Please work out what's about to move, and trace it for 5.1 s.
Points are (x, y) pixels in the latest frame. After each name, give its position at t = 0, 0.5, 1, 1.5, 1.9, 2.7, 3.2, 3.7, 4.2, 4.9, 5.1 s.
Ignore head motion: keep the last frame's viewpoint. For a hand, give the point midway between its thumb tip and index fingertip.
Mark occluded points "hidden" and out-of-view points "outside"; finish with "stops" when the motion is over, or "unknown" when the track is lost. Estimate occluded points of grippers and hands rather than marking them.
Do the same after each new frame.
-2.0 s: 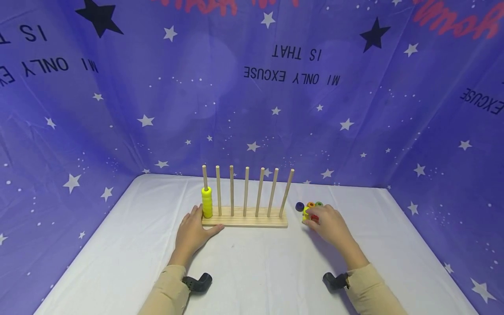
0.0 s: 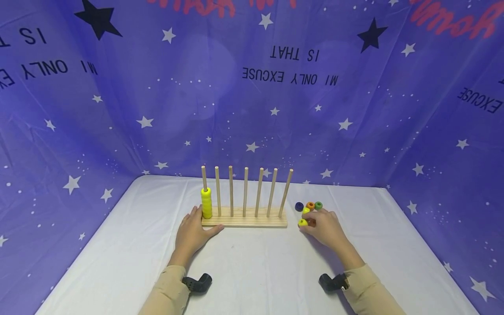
yellow wooden bead: (302, 223) (303, 224) (302, 223) (305, 204) (307, 180) (278, 151) (246, 153) (213, 159) (204, 165) (203, 169) (204, 171)
right hand: (300, 225) (300, 225) (298, 225) (302, 206) (305, 180) (274, 152) (242, 154) (209, 162) (198, 168) (198, 173) (199, 175)

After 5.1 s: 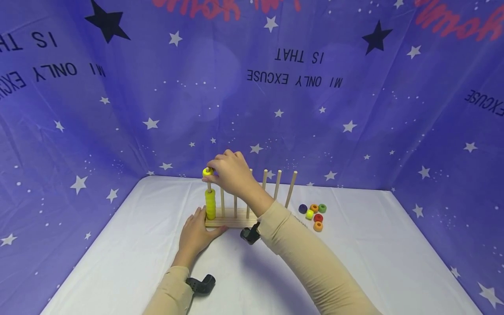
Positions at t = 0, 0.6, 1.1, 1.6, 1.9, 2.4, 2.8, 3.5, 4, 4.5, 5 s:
yellow wooden bead: (208, 172) (209, 187) stops
yellow wooden bead: (310, 214) (310, 214) (310, 214) (310, 214) (310, 214) (309, 213) (308, 214) (304, 218) (305, 220) (309, 206) (311, 168)
right hand: (203, 176) (218, 164) (279, 156) (309, 187) (311, 202) (308, 215) (305, 216) (300, 219) (300, 221) (306, 208) (308, 168)

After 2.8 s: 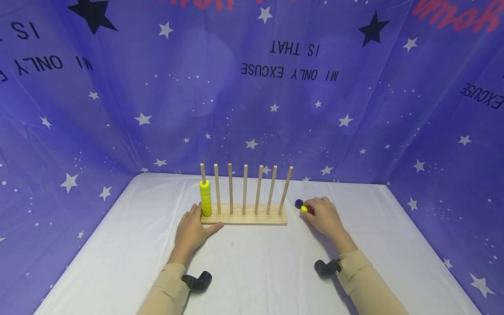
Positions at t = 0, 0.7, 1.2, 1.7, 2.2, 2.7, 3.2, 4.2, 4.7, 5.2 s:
yellow wooden bead: (304, 210) (300, 214) (301, 216) (305, 202) (307, 164) (276, 147) (223, 153) (198, 164) (199, 169) hidden
right hand: (302, 211) (297, 215) (296, 217) (302, 203) (304, 164) (272, 145) (220, 153) (195, 166) (195, 171) unknown

